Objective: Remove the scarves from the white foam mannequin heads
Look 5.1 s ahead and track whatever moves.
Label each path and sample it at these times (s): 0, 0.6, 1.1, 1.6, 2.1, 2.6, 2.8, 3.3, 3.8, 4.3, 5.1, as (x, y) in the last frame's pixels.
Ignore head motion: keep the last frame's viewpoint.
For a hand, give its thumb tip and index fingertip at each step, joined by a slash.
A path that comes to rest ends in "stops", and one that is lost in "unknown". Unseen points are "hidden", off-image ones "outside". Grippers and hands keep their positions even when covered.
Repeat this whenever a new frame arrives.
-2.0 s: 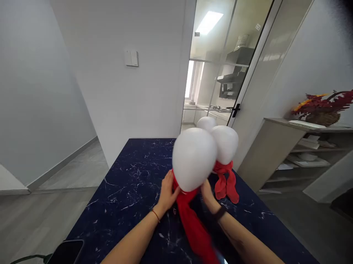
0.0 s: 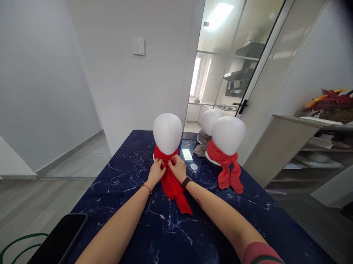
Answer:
bright red scarf: (170, 177) (167, 169) (163, 165) (165, 166) (165, 162) (163, 163) (164, 165) (163, 166) (164, 169) (163, 169) (159, 162)
left hand: (164, 167)/(165, 167) (155, 165)/(156, 161) (150, 163)/(152, 162) (155, 162)/(159, 160) (158, 164)/(158, 164) (143, 163)/(141, 158) (149, 161)/(149, 156) (154, 164)/(155, 168) (150, 161)/(151, 160) (153, 161)/(151, 153) (170, 170)/(170, 169)
right hand: (170, 160)/(171, 160) (174, 159)/(174, 167) (175, 159)/(174, 166) (175, 159)/(174, 163) (165, 170)/(165, 169) (181, 156)/(179, 160) (180, 157)/(179, 160) (191, 155)/(190, 156) (183, 162)/(181, 158) (180, 159)/(177, 156) (172, 169)/(165, 160)

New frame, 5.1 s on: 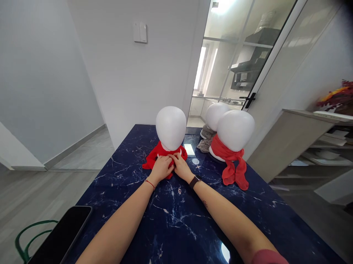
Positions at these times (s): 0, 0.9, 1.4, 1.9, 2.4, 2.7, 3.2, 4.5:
white foam mannequin head: (171, 131) (171, 131) (171, 131) (171, 131) (171, 131) (171, 131) (171, 131) (185, 113)
bright red scarf: (162, 157) (167, 161) (169, 166) (169, 169) (170, 170) (169, 169) (167, 168) (171, 158)
left hand: (173, 165)/(173, 164) (167, 156)/(167, 161) (164, 160)/(163, 150) (167, 162)/(168, 159) (167, 162)/(165, 162) (165, 160)/(155, 156) (162, 157)/(157, 153) (158, 153)/(153, 148)
right hand: (175, 164)/(168, 155) (181, 159)/(180, 154) (173, 161)/(171, 154) (171, 164)/(171, 160) (174, 158)/(175, 159) (175, 157)/(176, 159) (169, 154)/(176, 147) (176, 128)/(177, 127)

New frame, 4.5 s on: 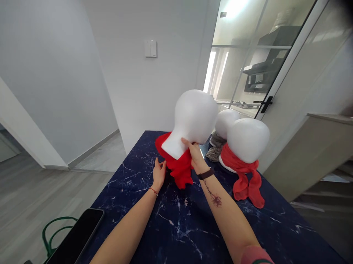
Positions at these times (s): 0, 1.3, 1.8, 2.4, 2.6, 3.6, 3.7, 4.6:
white foam mannequin head: (192, 123) (267, 98) (260, 100) (223, 109) (187, 124) (152, 122) (149, 126) (149, 125)
bright red scarf: (178, 167) (185, 173) (179, 137) (172, 141) (172, 141) (172, 141) (172, 141) (166, 133)
left hand: (166, 161)/(161, 156) (179, 170)/(177, 164) (176, 118)/(174, 117) (171, 160)/(165, 150) (176, 165)/(170, 153) (153, 156)/(152, 154) (154, 156)/(155, 154) (155, 155)/(158, 155)
right hand: (182, 139)/(184, 136) (226, 127)/(234, 124) (223, 127)/(229, 124) (198, 135)/(207, 129) (179, 144)/(186, 140) (146, 136)/(153, 131) (145, 138)/(154, 133) (174, 135)/(179, 129)

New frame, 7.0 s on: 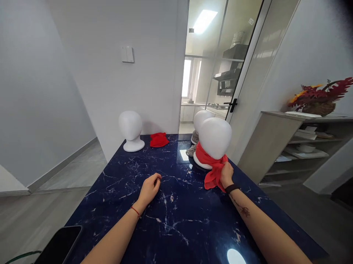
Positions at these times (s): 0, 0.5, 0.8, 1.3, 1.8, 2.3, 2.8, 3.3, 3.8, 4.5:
white foam mannequin head: (213, 142) (166, 152) (168, 151) (168, 152) (168, 152) (168, 152) (168, 152) (168, 152) (168, 152) (171, 157)
coral red sheer scarf: (213, 167) (177, 190) (177, 190) (178, 188) (178, 187) (177, 178) (178, 178) (169, 175) (167, 176) (167, 204)
left hand: (160, 178)/(162, 180) (165, 181)/(156, 165) (167, 187)/(170, 185) (169, 189)/(174, 180) (167, 185)/(169, 183) (166, 185)/(166, 185) (173, 191)/(168, 194) (156, 181)/(156, 175) (158, 179)/(151, 168) (156, 183)/(162, 175)
right hand: (225, 161)/(219, 163) (181, 180)/(178, 172) (179, 183)/(176, 178) (183, 176)/(181, 172) (187, 175)/(186, 174) (198, 165)/(200, 165) (196, 164)/(198, 165) (193, 172)/(198, 160) (181, 181)/(185, 164) (174, 182)/(176, 166)

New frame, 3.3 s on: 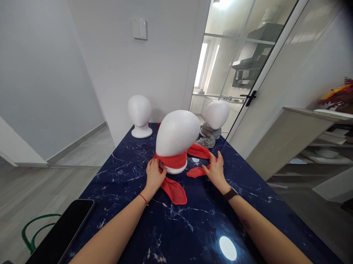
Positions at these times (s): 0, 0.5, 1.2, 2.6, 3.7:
white foam mannequin head: (177, 139) (177, 139) (181, 146) (181, 143) (182, 143)
coral red sheer scarf: (176, 164) (175, 164) (173, 190) (181, 184) (175, 186)
left hand: (163, 168)/(163, 162) (165, 166)/(159, 155) (164, 169)/(170, 163) (180, 186)/(180, 191) (169, 175)/(169, 162)
right hand: (202, 163)/(208, 152) (188, 171)/(194, 155) (181, 171)/(184, 156) (192, 164)/(194, 157) (177, 164)/(180, 154)

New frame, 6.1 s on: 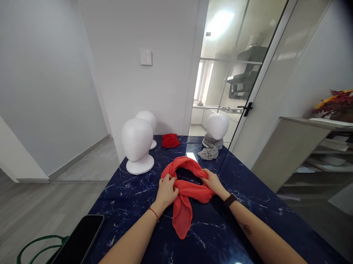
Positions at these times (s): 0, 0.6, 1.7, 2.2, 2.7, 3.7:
coral red sheer scarf: (186, 187) (200, 170) (188, 183) (191, 156) (173, 159) (175, 157)
left hand: (174, 188)/(178, 179) (177, 177)/(174, 177) (182, 188)/(185, 184) (182, 186)/(181, 172) (177, 187)/(181, 183) (179, 186)/(182, 188)
right hand: (201, 174)/(200, 169) (235, 157)/(238, 155) (191, 201)/(190, 173) (191, 158)/(191, 153) (181, 166)/(186, 155) (199, 173)/(198, 174)

